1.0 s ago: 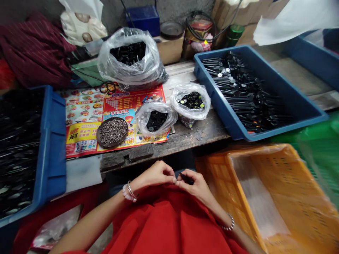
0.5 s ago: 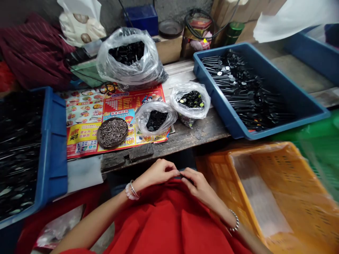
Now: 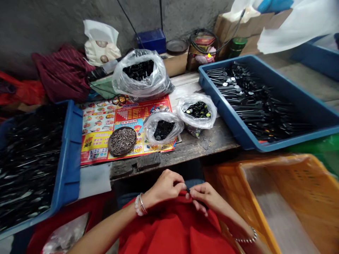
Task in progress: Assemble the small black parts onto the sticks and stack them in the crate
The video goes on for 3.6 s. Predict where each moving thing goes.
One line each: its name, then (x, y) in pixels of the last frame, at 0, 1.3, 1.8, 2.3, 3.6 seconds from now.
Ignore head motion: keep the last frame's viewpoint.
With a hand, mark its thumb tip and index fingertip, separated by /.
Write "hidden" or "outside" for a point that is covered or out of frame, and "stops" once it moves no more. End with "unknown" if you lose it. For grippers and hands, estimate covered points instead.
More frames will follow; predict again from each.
black plastic stick with round head: (190, 192) (183, 136) (174, 151) (158, 170) (177, 166)
small black disc: hidden hidden (159, 126) (153, 169) (174, 164)
left hand: (182, 186)/(184, 193) (163, 125)/(165, 126) (159, 131)/(162, 126) (154, 167)/(153, 167) (171, 159)/(174, 158)
right hand: (187, 191)/(186, 203) (180, 138)/(179, 141) (172, 153)/(171, 151) (158, 173)/(159, 170) (177, 165)/(175, 168)

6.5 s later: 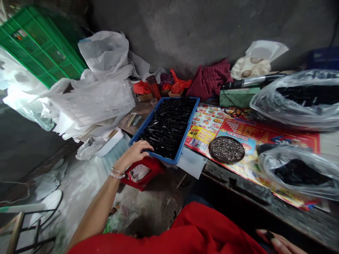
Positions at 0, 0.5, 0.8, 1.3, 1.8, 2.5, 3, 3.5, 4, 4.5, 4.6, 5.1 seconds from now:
black plastic stick with round head: hidden hidden hidden (270, 228) (293, 234) (291, 229) (300, 239) (282, 242) (276, 228) (271, 219) (274, 220) (278, 221)
black plastic stick with round head: hidden (146, 149) (141, 140) (253, 192) (263, 211) (262, 208) (287, 230) (279, 238) (273, 225) hidden hidden hidden
left hand: (149, 153)/(154, 152) (148, 152)/(152, 152) (146, 141)/(146, 140) (243, 185)/(239, 180) (256, 213)/(255, 215) (262, 216)/(256, 211) (266, 215)/(263, 211) (267, 214)/(264, 213) (265, 213)/(265, 214) (305, 155)/(309, 159) (323, 116)/(328, 118) (305, 92)/(316, 85)

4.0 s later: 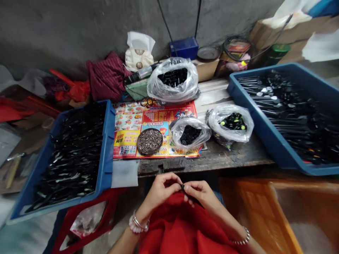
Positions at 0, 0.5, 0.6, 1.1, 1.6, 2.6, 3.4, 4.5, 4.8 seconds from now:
black plastic stick with round head: (189, 194) (188, 186) (190, 185) (192, 183) (194, 185) (194, 182) (196, 183) (190, 190) (190, 190)
small black plastic cap: hidden hidden hidden hidden hidden (187, 172) (192, 179) (187, 189) (187, 188)
left hand: (181, 188)/(182, 188) (179, 134)/(183, 134) (178, 102)/(181, 102) (172, 83)/(176, 78) (171, 79)/(174, 80) (188, 167)/(187, 166) (194, 177)/(193, 176) (188, 192)/(192, 190) (189, 193)/(193, 189)
right hand: (184, 187)/(183, 197) (189, 181)/(185, 190) (191, 180)/(185, 190) (193, 178)/(188, 189) (195, 178)/(188, 188) (195, 180)/(190, 185) (195, 182)/(192, 191) (189, 190)/(193, 203) (190, 188)/(192, 202)

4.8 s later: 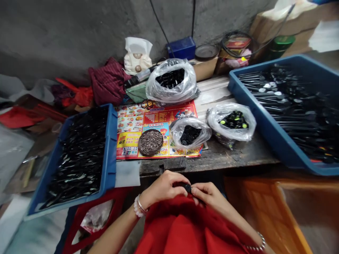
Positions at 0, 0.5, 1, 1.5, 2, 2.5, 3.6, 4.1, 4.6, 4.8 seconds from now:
black plastic stick with round head: (190, 189) (188, 187) (189, 183) (191, 182) (192, 182) (198, 194) (199, 190) (194, 183) (195, 185) (194, 187)
small black plastic cap: (186, 187) (183, 182) (185, 179) (188, 178) (188, 176) (189, 171) (190, 172) (191, 178) (186, 177) (187, 180)
tiny metal screw: hidden hidden hidden hidden (150, 142) (191, 184) (187, 179) hidden hidden hidden
left hand: (189, 193)/(192, 188) (149, 147)/(151, 144) (153, 145)/(154, 142) (153, 144)/(155, 145) (150, 143)/(152, 142) (189, 182)/(191, 185) (187, 177)/(188, 179) (187, 177)/(191, 180) (190, 186)/(188, 174) (192, 188)/(188, 178)
right hand: (189, 187)/(192, 201) (187, 187)/(188, 196) (188, 184)/(189, 192) (190, 182)/(188, 188) (191, 182)/(190, 187) (192, 179)/(189, 185) (193, 181)/(189, 182) (191, 183)/(185, 180) (192, 187)/(186, 182) (191, 189)/(184, 184)

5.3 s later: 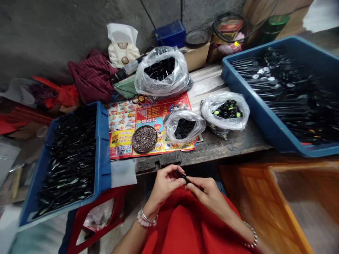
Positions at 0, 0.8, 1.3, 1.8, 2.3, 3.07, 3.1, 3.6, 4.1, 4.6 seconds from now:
black plastic stick with round head: (191, 182) (190, 188) (188, 185) (190, 187) (187, 182) (188, 185) (188, 185) (188, 193) (189, 189) (189, 188)
left hand: (187, 181)/(183, 173) (188, 189)/(192, 188) (183, 183)/(189, 182) (186, 186)/(190, 185) (181, 181)/(185, 181) (183, 185)/(187, 182) (183, 186)/(187, 183) (185, 195)/(190, 192) (185, 190)/(191, 189) (185, 190)/(192, 187)
right hand: (187, 184)/(179, 182) (189, 193)/(191, 203) (186, 189)/(187, 196) (187, 187)/(190, 196) (187, 184)/(187, 193) (188, 187)/(187, 196) (188, 187)/(187, 195) (189, 194)/(195, 208) (189, 193)/(194, 204) (187, 190)/(186, 195)

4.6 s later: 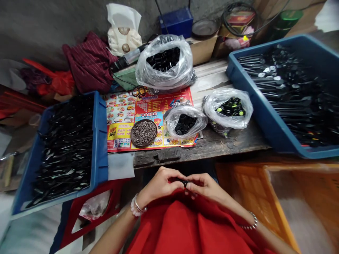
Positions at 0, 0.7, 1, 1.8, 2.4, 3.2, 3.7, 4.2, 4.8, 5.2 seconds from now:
right hand: (185, 185)/(183, 190) (186, 188)/(191, 198) (186, 184)/(193, 196) (186, 184)/(184, 191) (184, 184)/(186, 191) (187, 182)/(190, 192) (187, 186)/(192, 197) (187, 182)/(190, 193) (187, 184)/(191, 195) (187, 185)/(195, 199)

